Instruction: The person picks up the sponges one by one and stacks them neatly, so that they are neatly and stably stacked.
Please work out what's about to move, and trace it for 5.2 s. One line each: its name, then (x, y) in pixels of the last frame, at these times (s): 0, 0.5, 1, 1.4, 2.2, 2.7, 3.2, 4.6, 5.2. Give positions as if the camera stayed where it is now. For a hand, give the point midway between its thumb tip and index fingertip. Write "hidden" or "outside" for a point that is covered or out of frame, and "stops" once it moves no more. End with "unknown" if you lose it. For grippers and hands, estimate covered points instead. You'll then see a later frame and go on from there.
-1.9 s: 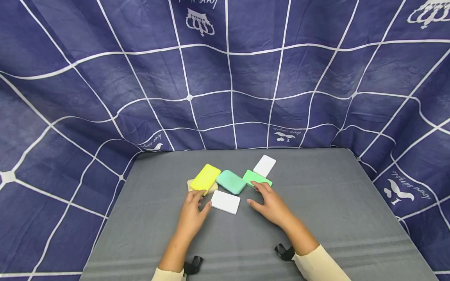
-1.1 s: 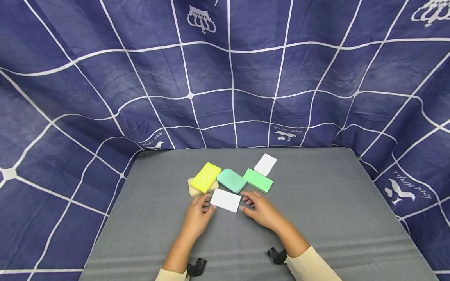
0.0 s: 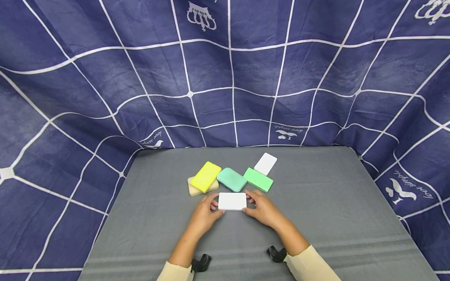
right hand: (242, 203) (243, 204) (243, 204) (244, 202) (242, 188) stops

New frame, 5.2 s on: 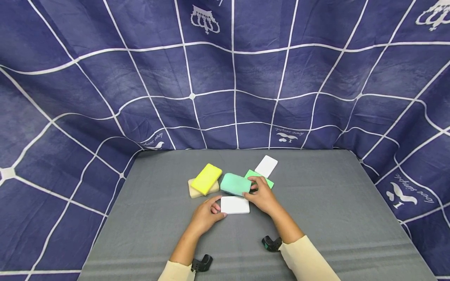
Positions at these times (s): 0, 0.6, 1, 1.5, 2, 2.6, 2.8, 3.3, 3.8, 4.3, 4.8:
teal rounded sponge: (236, 184) (237, 193) (237, 198) stops
right hand: (243, 188) (245, 195) (244, 199) (243, 202) (242, 203) (241, 202) (241, 202) (241, 202) (241, 201) (249, 193) (257, 189)

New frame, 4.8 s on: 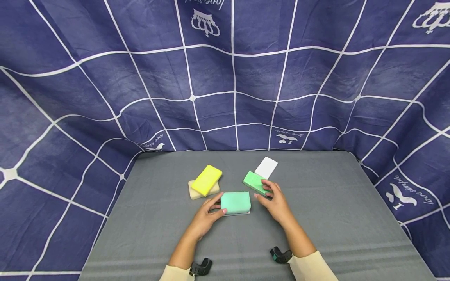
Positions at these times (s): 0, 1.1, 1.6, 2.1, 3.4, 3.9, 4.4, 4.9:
green rectangular sponge: (257, 182) (258, 183) (258, 183) (258, 183) (258, 183) (256, 182) (251, 181) (241, 188)
right hand: (257, 190) (267, 190) (269, 190) (268, 191) (268, 190) (267, 188) (262, 187) (253, 192)

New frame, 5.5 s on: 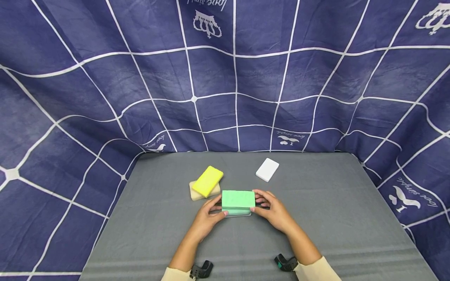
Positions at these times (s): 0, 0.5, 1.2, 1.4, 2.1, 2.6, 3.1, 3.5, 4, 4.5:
right hand: (250, 202) (248, 202) (248, 202) (248, 202) (249, 201) (256, 189) (263, 180) (266, 177) (272, 172) (274, 170)

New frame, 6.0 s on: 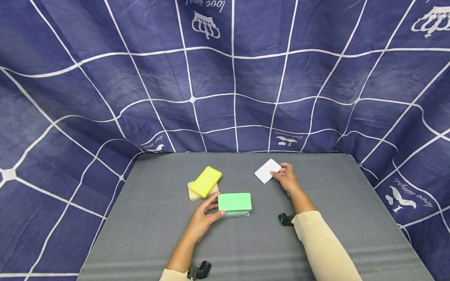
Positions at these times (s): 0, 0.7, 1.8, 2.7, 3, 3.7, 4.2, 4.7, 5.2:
white sponge: (268, 171) (271, 172) (268, 172) (255, 180) (249, 184) (239, 193) (236, 199) stops
right hand: (275, 169) (277, 168) (274, 173) (262, 182) (256, 186) (244, 195) (242, 199) stops

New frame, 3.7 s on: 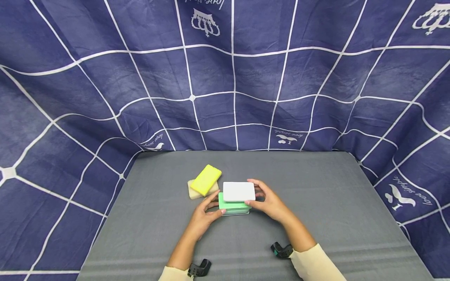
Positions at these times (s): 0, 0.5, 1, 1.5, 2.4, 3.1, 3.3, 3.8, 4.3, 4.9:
left hand: (219, 203) (220, 203) (220, 203) (220, 203) (220, 201) (214, 195) (209, 192) (198, 190) (194, 191) (194, 192)

